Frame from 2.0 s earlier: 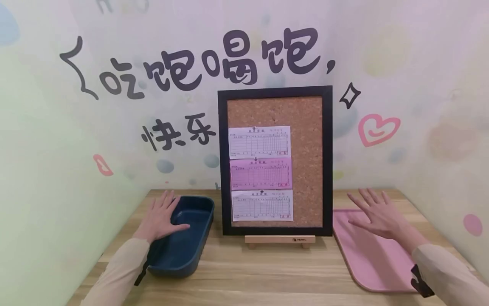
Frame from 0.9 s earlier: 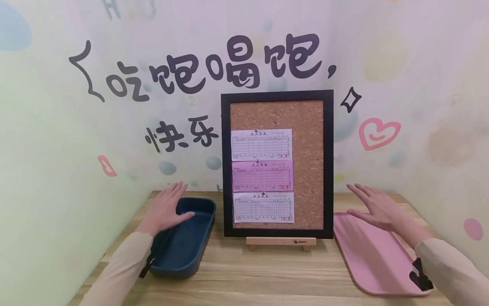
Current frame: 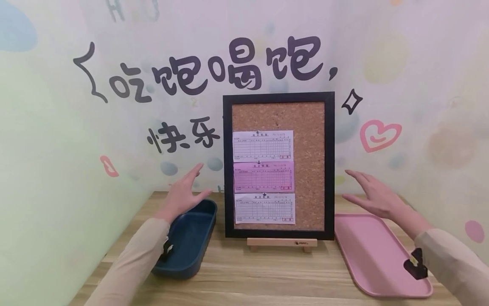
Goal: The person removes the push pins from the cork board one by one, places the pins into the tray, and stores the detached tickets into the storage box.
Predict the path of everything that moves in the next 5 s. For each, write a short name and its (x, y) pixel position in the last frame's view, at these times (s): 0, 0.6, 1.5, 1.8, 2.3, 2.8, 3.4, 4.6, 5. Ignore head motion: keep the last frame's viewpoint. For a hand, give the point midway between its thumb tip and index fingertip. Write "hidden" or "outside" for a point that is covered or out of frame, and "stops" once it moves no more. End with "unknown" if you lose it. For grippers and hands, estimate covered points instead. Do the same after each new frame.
left hand: (207, 178) (224, 162) (232, 146) stops
right hand: (344, 184) (330, 173) (303, 161) (294, 158) (281, 154) (275, 155) (268, 146) (259, 133) (259, 132)

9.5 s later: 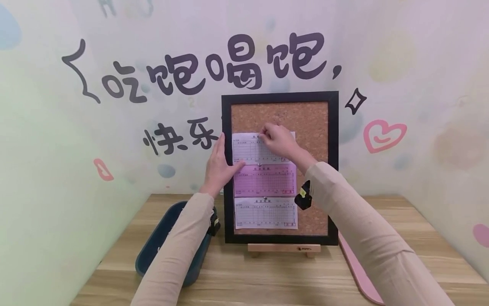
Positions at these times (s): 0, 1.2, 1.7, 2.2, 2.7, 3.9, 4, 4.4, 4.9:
small metal push pin: (261, 133) (276, 148) (281, 151) (281, 153) (281, 154) (285, 156) (286, 156) (294, 160) (310, 172)
left hand: (233, 147) (232, 145) (236, 138) (241, 139) (244, 142) (233, 139) (232, 139) (230, 140) (223, 147)
right hand: (259, 136) (276, 150) (281, 155) (281, 156) (281, 156) (286, 159) (286, 159) (292, 164) (308, 176)

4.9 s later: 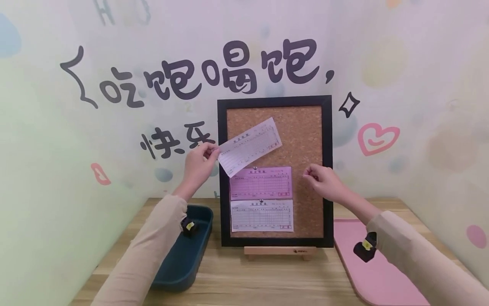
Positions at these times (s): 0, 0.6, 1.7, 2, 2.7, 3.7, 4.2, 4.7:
white paper ticket: (250, 147) (233, 164) (190, 199) (181, 202) (176, 221) (183, 244) (183, 247) (184, 250)
small metal push pin: (304, 174) (318, 187) (339, 209) (349, 222) (362, 243) (361, 253) stops
left hand: (219, 150) (201, 171) (160, 211) (155, 217) (152, 234) (164, 248) (165, 250) (166, 255)
right hand: (303, 178) (316, 192) (338, 212) (348, 225) (361, 243) (360, 252) stops

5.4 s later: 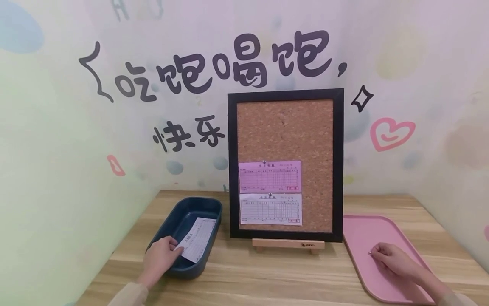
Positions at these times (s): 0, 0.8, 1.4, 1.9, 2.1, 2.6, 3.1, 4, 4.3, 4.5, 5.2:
left hand: (179, 248) (182, 242) (198, 208) (219, 184) (226, 176) (232, 167) (234, 167) (237, 169) stops
right hand: (369, 254) (370, 238) (353, 213) (341, 193) (337, 187) (312, 180) (286, 171) (268, 166) (266, 164) stops

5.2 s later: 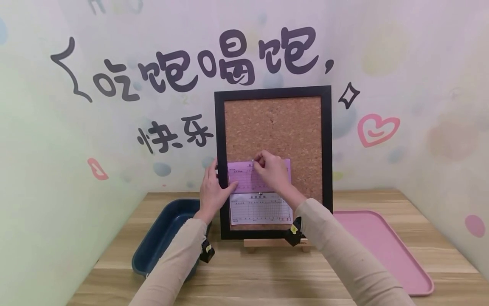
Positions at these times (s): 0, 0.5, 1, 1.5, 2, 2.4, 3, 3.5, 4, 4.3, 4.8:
small metal push pin: (254, 160) (254, 161) (253, 160) (254, 160) (254, 161) (254, 161) (254, 161) (254, 161) (254, 160) (255, 163) (260, 167)
right hand: (254, 161) (254, 162) (254, 162) (254, 163) (254, 162) (255, 163) (254, 163) (254, 163) (255, 163) (255, 165) (261, 170)

